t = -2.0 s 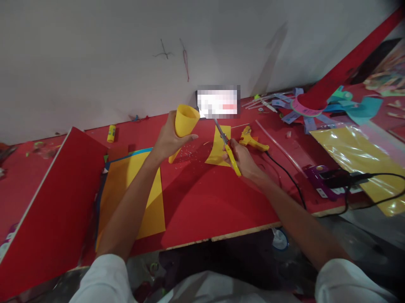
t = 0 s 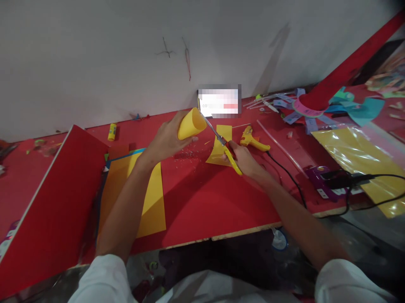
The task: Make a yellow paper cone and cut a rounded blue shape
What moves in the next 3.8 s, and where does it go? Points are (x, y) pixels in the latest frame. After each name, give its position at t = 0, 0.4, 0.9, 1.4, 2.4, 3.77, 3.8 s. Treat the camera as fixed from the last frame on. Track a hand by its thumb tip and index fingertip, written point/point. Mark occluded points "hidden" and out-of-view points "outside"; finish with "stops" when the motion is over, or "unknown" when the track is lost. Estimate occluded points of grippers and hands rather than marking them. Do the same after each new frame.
yellow paper cone: (187, 126) (186, 128) (185, 131) (185, 138) (185, 133) (188, 138) (188, 138)
left hand: (201, 140)/(193, 115) (198, 142)/(192, 117) (198, 144)/(194, 120) (197, 152)/(200, 130) (199, 148)/(199, 126) (201, 151)/(202, 128) (201, 151)/(202, 128)

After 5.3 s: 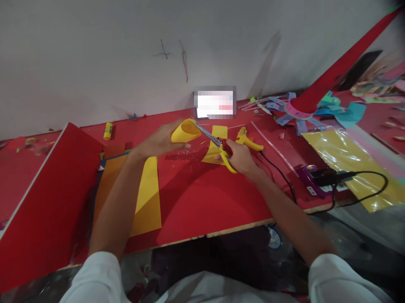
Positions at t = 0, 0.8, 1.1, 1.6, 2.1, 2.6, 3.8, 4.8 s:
yellow paper cone: (182, 133) (186, 121) (184, 121) (186, 124) (186, 130) (181, 132) (188, 141) (203, 146)
scissors with yellow and red handles: (218, 143) (220, 140) (216, 142) (217, 142) (217, 142) hidden (221, 143) (225, 137)
left hand: (193, 147)/(193, 125) (198, 134)/(183, 99) (188, 127)/(180, 99) (190, 133)/(190, 107) (197, 142)/(192, 120) (197, 145)/(188, 125) (199, 152)/(196, 137) (205, 154)/(206, 139)

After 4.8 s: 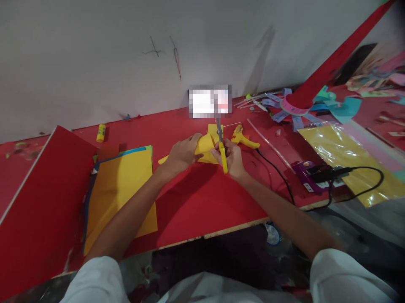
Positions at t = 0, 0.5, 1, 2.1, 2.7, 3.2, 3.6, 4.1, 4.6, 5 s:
yellow paper cone: (199, 146) (179, 127) (168, 130) (170, 126) (172, 129) (172, 125) (173, 124) (175, 124) (162, 136) (149, 127)
scissors with yellow and red handles: (220, 136) (221, 136) (221, 136) (213, 140) (213, 142) (212, 143) (211, 143) (212, 142) (205, 146) (206, 146)
left hand: (201, 154)/(202, 138) (188, 138)/(179, 123) (190, 118)/(184, 114) (191, 142)/(181, 110) (192, 142)/(184, 113) (187, 138)/(178, 110) (184, 132)/(177, 105) (189, 131)/(177, 106) (173, 131)/(169, 111) (177, 152)/(181, 151)

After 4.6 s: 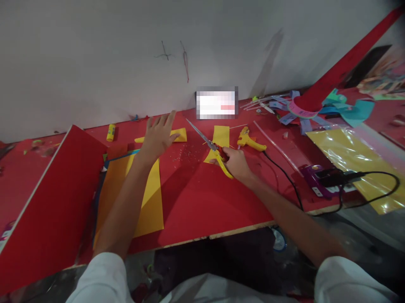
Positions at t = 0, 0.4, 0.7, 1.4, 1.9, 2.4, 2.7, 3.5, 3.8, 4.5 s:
yellow paper cone: (172, 136) (160, 126) (160, 126) (160, 126) (157, 120) (160, 115) (183, 126) (216, 148) (214, 151) (194, 155)
scissors with yellow and red handles: (213, 146) (213, 147) (209, 148) (205, 150) stops
left hand: (180, 131)/(176, 112) (184, 152)/(187, 151) (180, 162)/(186, 159) (161, 156)/(162, 148) (148, 137)/(142, 127) (152, 135)/(149, 137) (174, 151)/(173, 157) (204, 168)/(202, 157) (200, 166)/(201, 156) (190, 158)/(191, 149)
right hand: (209, 157)/(224, 160) (213, 157)/(220, 157) (218, 158)/(221, 153) (213, 158)/(212, 161) (209, 162)/(209, 166) (207, 163)/(208, 167) (211, 160)/(211, 145) (214, 152)/(218, 151) (225, 145)/(231, 133) (217, 151)/(221, 144)

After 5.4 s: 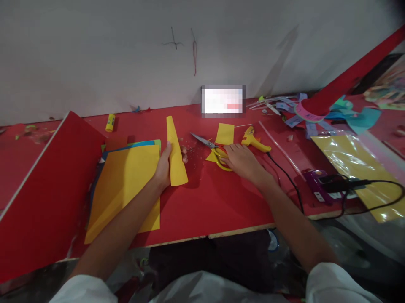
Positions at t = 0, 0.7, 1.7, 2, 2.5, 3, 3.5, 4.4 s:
yellow paper cone: (175, 157) (170, 141) (207, 161) (209, 157) (198, 148) (201, 151) (198, 148) (199, 151)
scissors with yellow and red handles: (212, 146) (171, 176) (167, 156) stops
yellow hot glue gun: (251, 139) (251, 139) (251, 139) (251, 139) (250, 138) (244, 141) (240, 146) (221, 157)
left hand: (171, 140)/(182, 144) (171, 126)/(179, 128) (212, 159)/(212, 142) (211, 158)/(211, 143) (203, 149)/(204, 146) (207, 161)/(204, 139) (205, 156)/(201, 144) (206, 159)/(204, 146)
right hand: (220, 156)/(223, 153) (180, 170)/(176, 166) (211, 148)/(213, 144) (214, 145)/(215, 145) (252, 141)/(255, 137) (252, 150)/(247, 139) (230, 152)/(231, 150) (220, 162)/(221, 161)

